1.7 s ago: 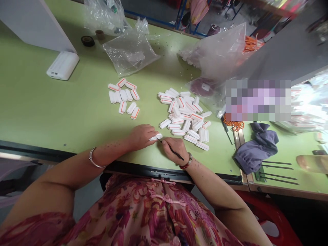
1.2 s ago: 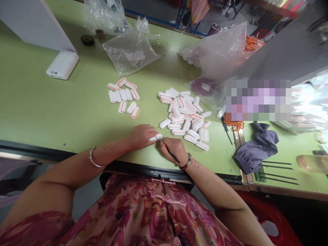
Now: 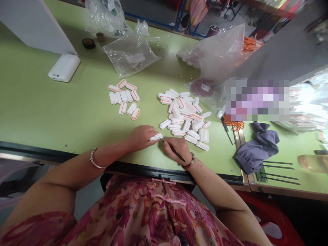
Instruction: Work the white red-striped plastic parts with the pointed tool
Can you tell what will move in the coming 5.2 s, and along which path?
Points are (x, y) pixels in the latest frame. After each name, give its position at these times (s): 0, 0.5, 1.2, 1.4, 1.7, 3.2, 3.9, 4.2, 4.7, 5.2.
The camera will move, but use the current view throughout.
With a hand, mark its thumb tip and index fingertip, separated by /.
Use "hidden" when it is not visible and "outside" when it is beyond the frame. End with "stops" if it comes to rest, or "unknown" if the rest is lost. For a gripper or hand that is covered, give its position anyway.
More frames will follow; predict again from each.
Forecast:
white red-striped plastic part: (156, 137) (156, 138) (155, 138) (151, 130) (138, 106) stops
white red-striped plastic part: (165, 124) (165, 124) (165, 124) (165, 124) (165, 124) (156, 133) stops
left hand: (159, 139)/(156, 137) (157, 140)/(157, 137) (158, 140)/(155, 137) (152, 131)/(150, 128) (143, 119)/(141, 109) (158, 135)/(158, 131) stops
right hand: (165, 142)/(165, 147) (166, 142)/(168, 149) (163, 143)/(164, 149) (164, 144)/(165, 149) (164, 145)/(165, 150) (167, 138)/(167, 144) stops

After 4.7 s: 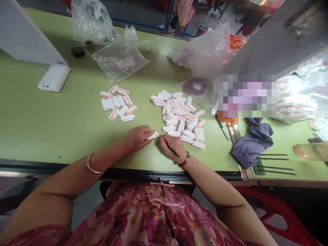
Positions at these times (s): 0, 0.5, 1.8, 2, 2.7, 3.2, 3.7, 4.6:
right hand: (161, 138)/(162, 144) (162, 140)/(161, 145) (160, 140)/(161, 147) (159, 141)/(159, 147) (160, 140)/(161, 145) (157, 144)/(157, 147) (161, 140)/(164, 148) (162, 140)/(163, 146)

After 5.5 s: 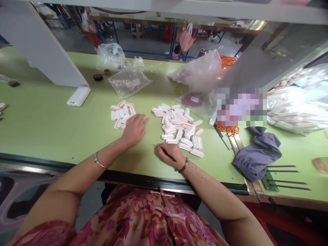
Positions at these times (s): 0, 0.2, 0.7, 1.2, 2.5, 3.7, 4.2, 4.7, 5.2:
white red-striped plastic part: hidden hidden (149, 138) (151, 141) (149, 144) (150, 144) stops
left hand: (144, 127)/(150, 119) (166, 126)/(172, 123) (147, 141)/(149, 138) (149, 144)/(152, 141) (150, 146)/(150, 143) (152, 146)/(150, 145) stops

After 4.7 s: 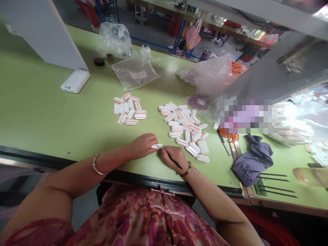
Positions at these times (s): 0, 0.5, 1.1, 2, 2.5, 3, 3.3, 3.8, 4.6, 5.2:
white red-striped plastic part: (157, 146) (157, 146) (157, 143) (153, 142) (157, 146) (156, 146) (157, 145) (157, 145) (156, 145) (138, 124)
left hand: (159, 149)/(157, 146) (159, 148)/(158, 146) (157, 145)/(160, 142) (155, 145)/(155, 139) (158, 147)/(154, 146) (158, 148)/(155, 145) (158, 147)/(155, 145) (157, 147)/(154, 145) (159, 148)/(156, 146) (143, 124)/(145, 115)

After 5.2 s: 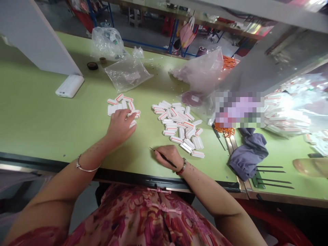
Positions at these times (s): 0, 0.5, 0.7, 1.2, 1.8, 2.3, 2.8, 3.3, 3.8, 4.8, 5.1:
black pointed tool: (165, 159) (165, 159) (165, 159) (168, 156) (172, 151) (172, 152) (170, 156) stops
white red-striped plastic part: hidden hidden (164, 124) (149, 137) (147, 140) (147, 146) (151, 142) stops
left hand: (136, 124)/(138, 114) (167, 120)/(167, 111) (163, 128)/(167, 122) (149, 139)/(153, 134) (149, 143)/(152, 137) (144, 147)/(149, 142) (150, 144)/(150, 142) (151, 143)/(153, 140) stops
right hand: (156, 152)/(158, 157) (155, 153)/(158, 158) (155, 153)/(156, 157) (159, 148)/(160, 154) (163, 143)/(164, 149) (163, 143)/(163, 148) (160, 148)/(160, 152) stops

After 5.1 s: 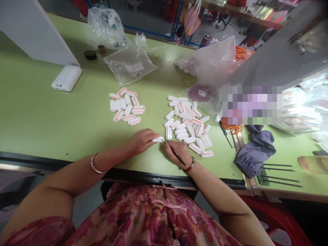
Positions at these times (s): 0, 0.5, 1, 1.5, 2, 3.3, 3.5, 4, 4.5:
right hand: (166, 144)/(168, 151) (166, 145)/(165, 149) (166, 145)/(167, 152) (165, 147)/(163, 149) (164, 146)/(163, 151) (161, 149)/(161, 153) (164, 148)/(163, 152) (167, 146)/(166, 150) (164, 145)/(166, 152)

